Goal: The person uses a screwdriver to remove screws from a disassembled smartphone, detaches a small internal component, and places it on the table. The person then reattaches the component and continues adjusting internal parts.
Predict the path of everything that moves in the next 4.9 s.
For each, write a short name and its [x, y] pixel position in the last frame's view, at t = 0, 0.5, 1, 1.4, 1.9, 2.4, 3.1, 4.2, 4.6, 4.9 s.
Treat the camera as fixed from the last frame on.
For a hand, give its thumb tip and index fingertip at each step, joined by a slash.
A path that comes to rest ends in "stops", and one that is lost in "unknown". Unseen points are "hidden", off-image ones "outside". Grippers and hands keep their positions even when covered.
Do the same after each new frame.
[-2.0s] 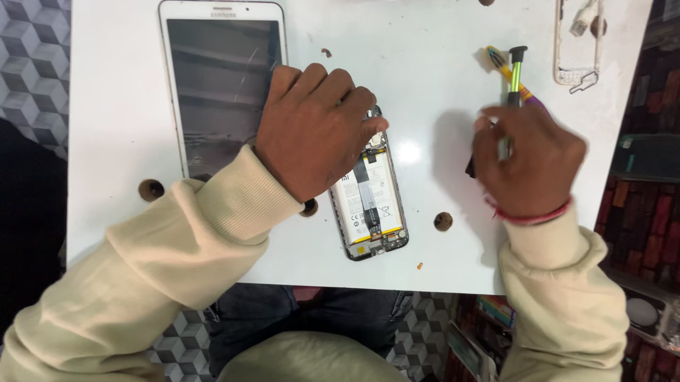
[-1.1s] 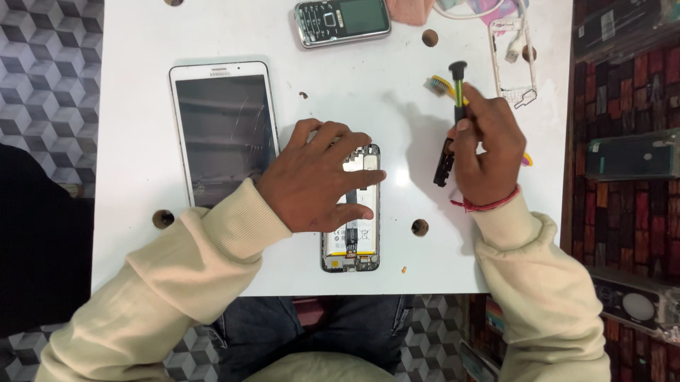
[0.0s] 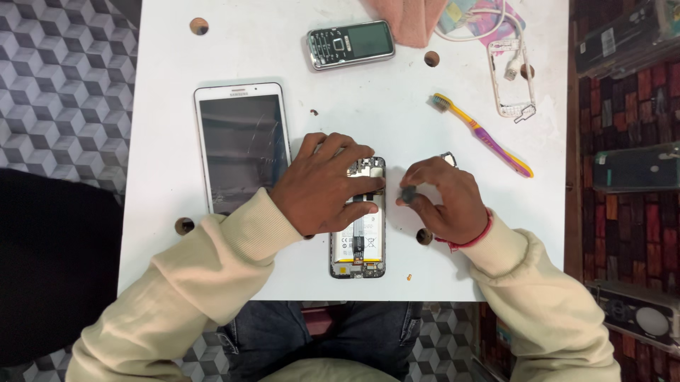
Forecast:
green and black precision screwdriver: [407, 195] [433, 177] [428, 173] [429, 173] [429, 172] [428, 167] [465, 145] [492, 107] [439, 125] [402, 120]
left hand: [373, 213]/[375, 188] [374, 211]/[379, 185] [371, 213]/[379, 186] [372, 212]/[380, 185] [372, 214]/[380, 184] [370, 221]/[379, 176] [342, 163]/[370, 147] [333, 137]/[339, 121] [359, 188]/[357, 156] [355, 184]/[355, 155]
right hand: [403, 193]/[408, 175] [422, 189]/[423, 167] [416, 190]/[421, 170] [416, 190]/[422, 168] [415, 188]/[421, 168] [414, 182]/[422, 162] [432, 162]/[493, 121] [477, 110]/[528, 94] [421, 132]/[473, 122] [384, 133]/[435, 102]

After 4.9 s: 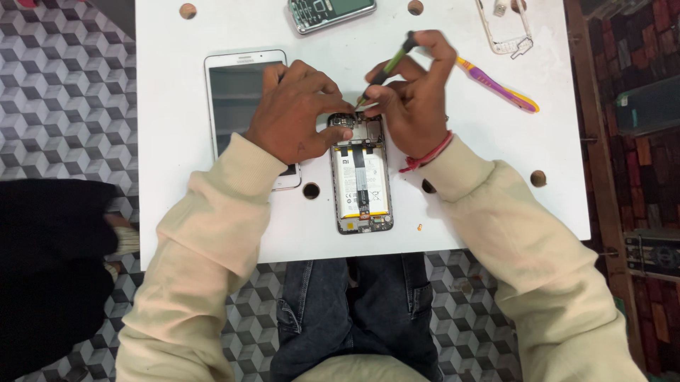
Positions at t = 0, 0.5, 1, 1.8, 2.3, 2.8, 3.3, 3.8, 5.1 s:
green and black precision screwdriver: [387, 70] [388, 83] [384, 84] [374, 83] [379, 81] [373, 84] [374, 91] [382, 89] [381, 86]
left hand: [350, 141]/[348, 113] [347, 136]/[348, 117] [346, 142]/[351, 112] [344, 137]/[351, 99] [343, 132]/[353, 107] [341, 131]/[347, 113] [348, 131]/[353, 114] [347, 124]/[350, 116] [347, 125]/[349, 119]
right hand: [373, 87]/[415, 45] [375, 101]/[412, 63] [371, 105]/[406, 63] [367, 106]/[394, 61] [374, 104]/[402, 58] [368, 109]/[388, 61] [370, 116]/[391, 71] [373, 111]/[405, 61] [376, 106]/[403, 61]

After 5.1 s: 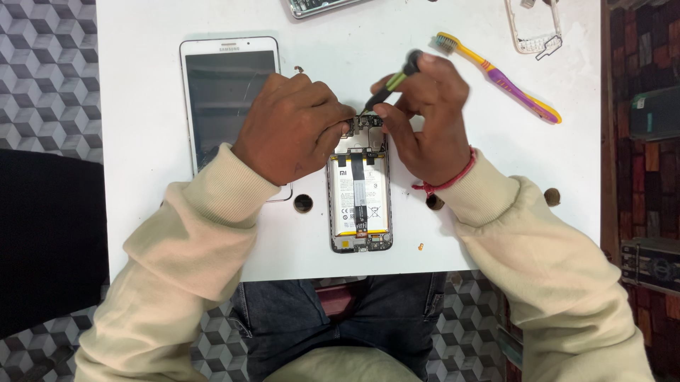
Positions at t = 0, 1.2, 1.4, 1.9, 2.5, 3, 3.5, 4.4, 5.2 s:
green and black precision screwdriver: [389, 86] [400, 75] [396, 81] [382, 110] [389, 88] [401, 63] [394, 76] [380, 89] [390, 88]
left hand: [345, 126]/[348, 119] [342, 129]/[353, 122] [341, 129]/[352, 121] [340, 128]/[351, 123] [337, 126]/[352, 124] [338, 128]/[352, 121] [352, 151]/[357, 123] [353, 152]/[352, 126] [349, 145]/[352, 114]
right hand: [381, 106]/[419, 59] [385, 98]/[438, 47] [385, 104]/[431, 53] [372, 128]/[388, 97] [378, 111]/[417, 63] [390, 90]/[444, 23] [381, 101]/[429, 41] [373, 112]/[395, 69] [379, 112]/[416, 68]

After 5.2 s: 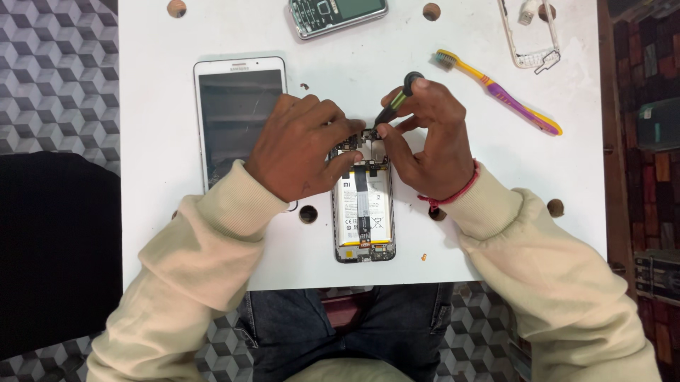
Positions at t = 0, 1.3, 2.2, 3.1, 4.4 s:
green and black precision screwdriver: [394, 104] [412, 81] [410, 77] [412, 80] [414, 83]
left hand: [356, 158]/[359, 128] [354, 140]/[355, 123] stops
right hand: [385, 126]/[418, 87] [399, 108]/[445, 56] [397, 107]/[441, 34] [398, 109]/[450, 53] [395, 112]/[448, 59]

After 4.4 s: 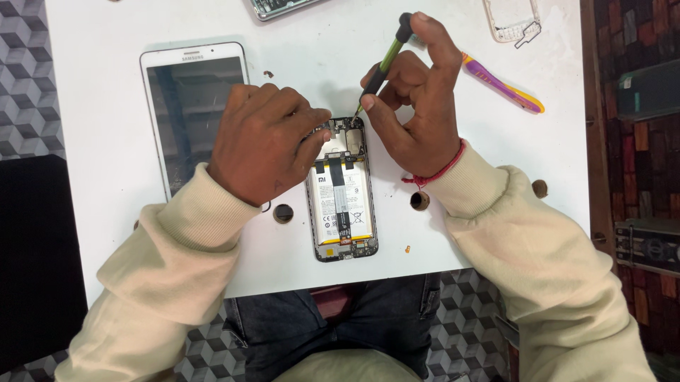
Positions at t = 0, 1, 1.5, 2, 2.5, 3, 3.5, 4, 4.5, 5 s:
green and black precision screwdriver: [385, 65] [371, 87] [364, 87] [363, 88] [364, 90] [375, 85] [369, 93] [365, 99] [359, 97] [366, 89]
right hand: [367, 98]/[420, 35] [359, 113]/[403, 52] [356, 114]/[392, 49] [355, 115]/[390, 54] [354, 118]/[388, 52] [368, 116]/[397, 45] [364, 120]/[390, 55] [360, 127]/[382, 62] [356, 127]/[375, 61] [359, 120]/[383, 51]

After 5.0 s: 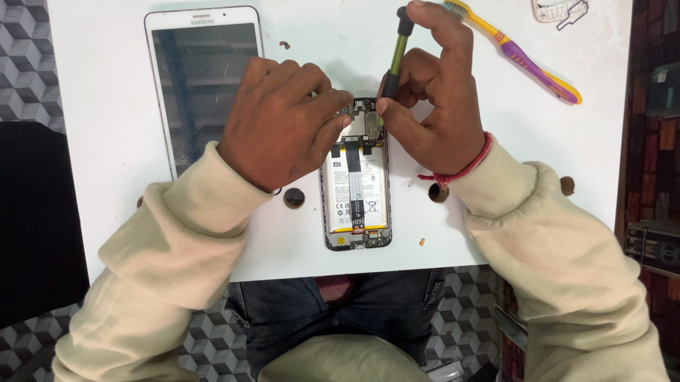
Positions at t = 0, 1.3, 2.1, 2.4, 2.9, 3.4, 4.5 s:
green and black precision screwdriver: [395, 68] [397, 63] [379, 99] [375, 105] [392, 90] [406, 56] [377, 71]
left hand: [347, 119]/[347, 101] [336, 108]/[353, 98] [328, 110]/[348, 104] [329, 109]/[346, 104] [328, 107]/[345, 102] [321, 105]/[337, 92] [315, 93]/[323, 88]
right hand: [383, 101]/[420, 24] [382, 91]/[433, 10] [363, 130]/[407, 62] [361, 135]/[404, 62] [377, 107]/[446, 32] [412, 64]/[402, 64] [420, 82]/[399, 77]

